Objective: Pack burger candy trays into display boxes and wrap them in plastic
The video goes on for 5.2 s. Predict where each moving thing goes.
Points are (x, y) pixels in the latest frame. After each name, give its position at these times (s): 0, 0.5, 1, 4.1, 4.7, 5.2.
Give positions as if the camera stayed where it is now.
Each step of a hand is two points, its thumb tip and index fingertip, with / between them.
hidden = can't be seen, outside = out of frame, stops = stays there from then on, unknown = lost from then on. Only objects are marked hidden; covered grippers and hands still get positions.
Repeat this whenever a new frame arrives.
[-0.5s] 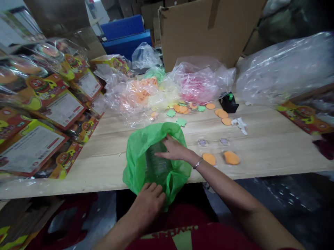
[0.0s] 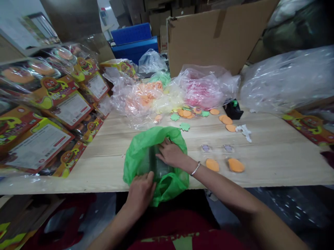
green plastic bag: (155, 165) (157, 170) (157, 168) (151, 159) (153, 151) (181, 146)
long stack of clear plastic trays: (159, 163) (161, 171) (165, 161) hidden hidden hidden
left hand: (152, 182)/(153, 180) (154, 184)/(154, 157) (162, 143)/(158, 137) (154, 133)/(152, 131) (140, 126)/(142, 130) (155, 117)/(155, 123)
right hand: (156, 155)/(157, 146) (163, 193)/(159, 157) (163, 173)/(158, 158) (169, 147)/(167, 138) (179, 126)/(179, 123) unknown

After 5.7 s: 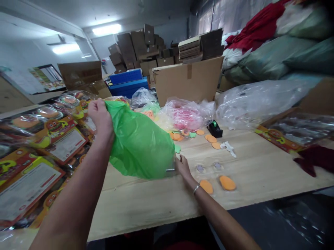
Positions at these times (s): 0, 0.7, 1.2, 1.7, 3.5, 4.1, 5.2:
green plastic bag: (140, 142) (119, 133) (119, 163) outside outside outside outside
left hand: (101, 102)/(105, 108) (84, 80)/(83, 89) (98, 101)/(97, 107) (117, 231)/(121, 206) (163, 239)/(159, 212) outside outside

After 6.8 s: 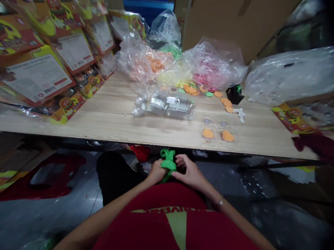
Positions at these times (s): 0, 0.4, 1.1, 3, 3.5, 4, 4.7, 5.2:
clear plastic clamshell tray: hidden hidden hidden hidden (138, 103) (134, 126) (154, 129) (160, 122)
left hand: (168, 169)/(168, 170) (172, 169)/(171, 169) (168, 159)/(165, 164) (127, 130)/(123, 126) (142, 110)/(128, 104) (138, 138)/(122, 123) (141, 133)/(129, 127) unknown
right hand: (176, 169)/(176, 159) (176, 167)/(179, 168) (168, 165)/(172, 170) unknown

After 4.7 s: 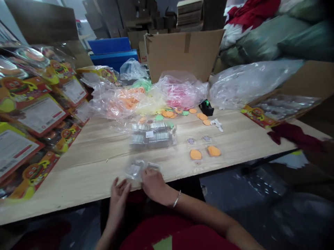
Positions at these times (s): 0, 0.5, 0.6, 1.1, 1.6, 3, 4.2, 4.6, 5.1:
clear plastic clamshell tray: hidden hidden hidden hidden hidden (83, 180) (70, 182) stops
clear plastic clamshell tray: hidden hidden hidden hidden hidden hidden (138, 176) (116, 174) (108, 180)
clear plastic clamshell tray: (141, 171) (146, 162) (143, 165) (147, 168) (145, 170) (135, 160) (169, 166) (132, 177) (136, 169)
right hand: (142, 183)/(142, 180) (152, 182)/(152, 167) (149, 188)/(149, 169) (148, 192)/(150, 165) (149, 179)/(151, 161) (142, 162)/(142, 157) (177, 173)/(168, 173) (139, 176)/(138, 178) (140, 169)/(144, 173)

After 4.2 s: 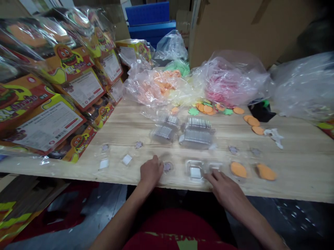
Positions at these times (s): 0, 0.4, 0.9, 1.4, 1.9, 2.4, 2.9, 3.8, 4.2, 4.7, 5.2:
short stack of clear plastic trays: (165, 130) (165, 130) (165, 130) (165, 130) (165, 130) (165, 130) (165, 130) (165, 130) (165, 130) (165, 130) (176, 125)
clear plastic clamshell tray: (133, 153) (133, 153) (133, 153) (133, 153) (133, 153) (133, 153) (133, 153) (121, 146) (104, 160) (100, 157) (100, 157)
clear plastic clamshell tray: (163, 167) (141, 159) (135, 163) stops
clear plastic clamshell tray: hidden hidden hidden (169, 176) (176, 176) (156, 166) (157, 166) (128, 164) stops
clear plastic clamshell tray: (204, 171) (162, 172) (168, 166) (185, 173) (190, 174) (182, 171) (179, 171) (162, 167) (151, 167) (162, 168) (162, 168)
left hand: (160, 162)/(156, 160) (139, 152)/(132, 152) (174, 178)/(165, 164) (178, 175)/(172, 166) (185, 173)/(178, 165) (167, 174)/(154, 162) (179, 177)/(172, 162) (128, 155)/(123, 146) (112, 160)/(106, 157) (138, 142)/(131, 133) (182, 125)/(175, 120)
right hand: (215, 183)/(202, 179) (169, 173)/(167, 174) (173, 167)/(176, 172) (197, 169)/(196, 167) (192, 176)/(190, 160) (193, 170)/(188, 161) (196, 170)/(190, 165) (167, 171)/(165, 160) (156, 171)/(155, 161) (169, 149)/(169, 139) (189, 125)/(188, 121)

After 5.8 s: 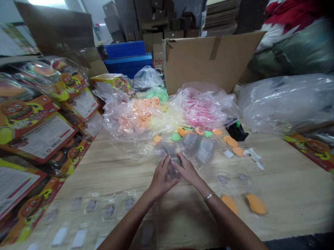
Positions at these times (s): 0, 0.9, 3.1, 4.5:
short stack of clear plastic trays: (171, 161) (164, 159) (169, 161) (170, 162)
left hand: (179, 179)/(171, 157) (159, 167)/(159, 171) (148, 169)/(148, 169) (112, 174)/(113, 177)
right hand: (173, 162)/(175, 154) (163, 169)/(168, 157) unknown

